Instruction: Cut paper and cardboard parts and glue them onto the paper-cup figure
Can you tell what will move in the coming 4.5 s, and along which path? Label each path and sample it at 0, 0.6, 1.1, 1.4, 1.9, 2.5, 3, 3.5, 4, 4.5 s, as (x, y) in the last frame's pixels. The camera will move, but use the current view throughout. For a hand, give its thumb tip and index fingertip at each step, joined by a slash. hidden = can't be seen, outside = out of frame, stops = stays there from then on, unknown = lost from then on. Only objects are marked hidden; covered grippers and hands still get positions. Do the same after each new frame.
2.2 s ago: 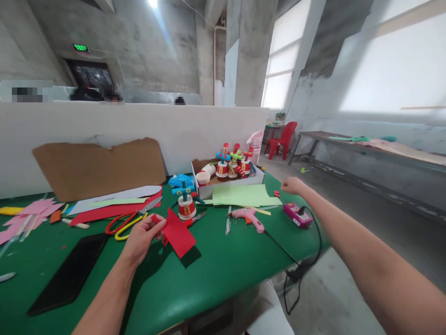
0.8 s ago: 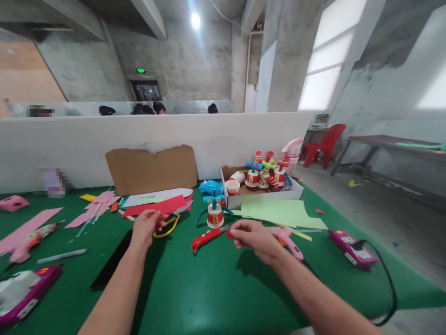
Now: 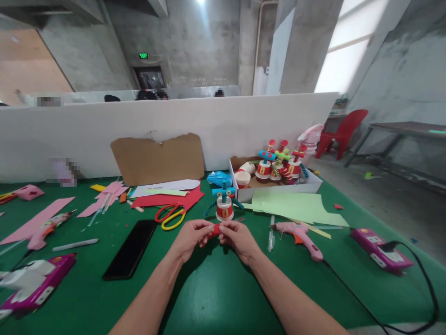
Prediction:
right hand: (218, 227)/(218, 227) (216, 229)/(218, 227) (219, 226)/(216, 228) (219, 225)/(217, 228) (216, 228)/(216, 227) (215, 231)/(214, 228) (216, 228)/(215, 228) (222, 221)/(222, 223) (218, 226)/(219, 228) (226, 213)/(219, 225)

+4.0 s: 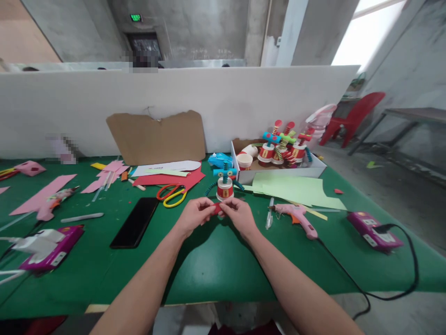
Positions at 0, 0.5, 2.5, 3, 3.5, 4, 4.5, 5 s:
small red paper cutout: (217, 207) (215, 208) (212, 211) (208, 210) (212, 211) hidden hidden hidden
yellow paper strip: (316, 214) (316, 214) (316, 214) (316, 214) (316, 214) (316, 214) (306, 205) hidden
right hand: (219, 205)/(220, 207) (227, 193)/(220, 204) unknown

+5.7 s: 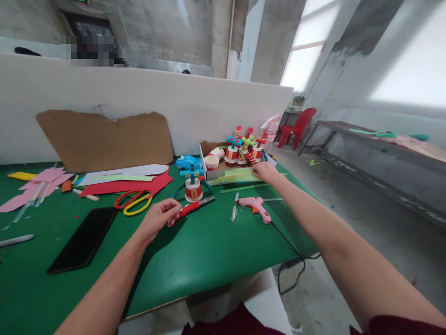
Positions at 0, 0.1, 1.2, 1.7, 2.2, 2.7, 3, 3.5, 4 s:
light green paper sheets: (244, 175) (244, 174) (246, 180) (248, 183) (248, 182) (252, 181) stops
narrow clear plastic packet: (235, 207) (235, 207) (235, 207) (235, 207) (235, 207) (235, 207) (232, 207) (222, 204) (222, 206)
right hand: (255, 172)/(254, 174) (256, 171)/(254, 173) (254, 186)/(252, 186) (251, 188)/(252, 186) (245, 190)/(245, 191) (235, 215)/(233, 216) (232, 224)/(233, 226) (231, 221)/(231, 224) (230, 212)/(231, 212)

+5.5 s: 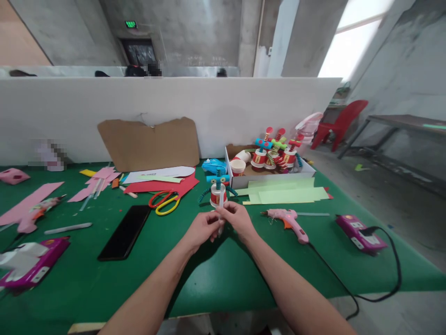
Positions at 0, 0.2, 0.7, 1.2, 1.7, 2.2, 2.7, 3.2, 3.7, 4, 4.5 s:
narrow clear plastic packet: (221, 210) (218, 214) (218, 216) (224, 217) (223, 219) (217, 212) (219, 214) (219, 214) (217, 216) (211, 210) (211, 206)
left hand: (229, 221)/(224, 225) (228, 218)/(227, 222) (226, 218)/(226, 222) (230, 222)/(225, 228) (231, 223)/(226, 229) (224, 215)/(225, 217) (226, 217)/(226, 220) (226, 218)/(227, 219) (225, 218)/(226, 218) (222, 211)/(223, 214) (220, 210)/(223, 202)
right hand: (218, 204)/(221, 213) (230, 194)/(220, 209) (227, 196)/(218, 213) (218, 205)/(224, 215) (219, 209)/(224, 217) (233, 201)/(228, 203) (231, 201)/(234, 209) (233, 193)/(235, 208) (232, 199)/(236, 207) (220, 208)/(234, 220) (216, 214)/(223, 218)

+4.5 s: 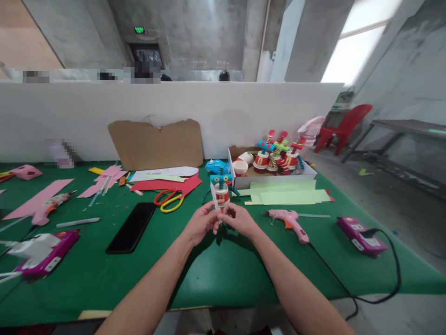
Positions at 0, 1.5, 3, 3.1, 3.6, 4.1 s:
narrow clear plastic packet: (215, 202) (222, 196) (228, 207) (230, 205) stops
left hand: (223, 208)/(225, 202) (219, 206)/(227, 202) (232, 217)/(228, 226) (231, 217)/(228, 226) (230, 213)/(231, 223) (230, 218)/(229, 229)
right hand: (219, 212)/(225, 216) (228, 201)/(227, 212) (222, 208)/(221, 212) (223, 208)/(220, 212) (226, 206)/(226, 208) (230, 210)/(224, 211)

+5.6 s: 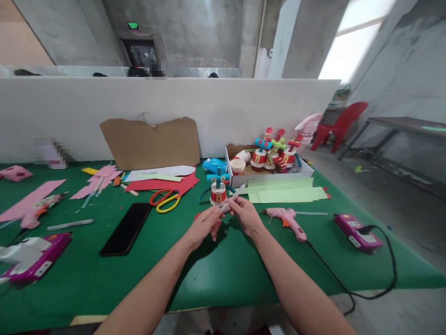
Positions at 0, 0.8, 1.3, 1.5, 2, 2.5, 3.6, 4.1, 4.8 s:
narrow clear plastic packet: (228, 205) (226, 206) (225, 210) (227, 206) (225, 208) (224, 218) (226, 205) (228, 201) (229, 199)
left hand: (223, 207)/(224, 217) (225, 210)/(223, 220) (225, 209)/(227, 217) (225, 209)/(225, 216) (217, 205)/(216, 212) (221, 215)/(225, 216) (221, 207)/(223, 212) (224, 209)/(225, 210) (223, 211)/(226, 213)
right hand: (226, 200)/(225, 203) (229, 195)/(228, 203) (226, 198)/(227, 207) (227, 197)/(229, 206) (224, 201)/(225, 207) (222, 204)/(228, 213) (229, 198)/(226, 205) (223, 200)/(222, 208) (223, 207)/(223, 208)

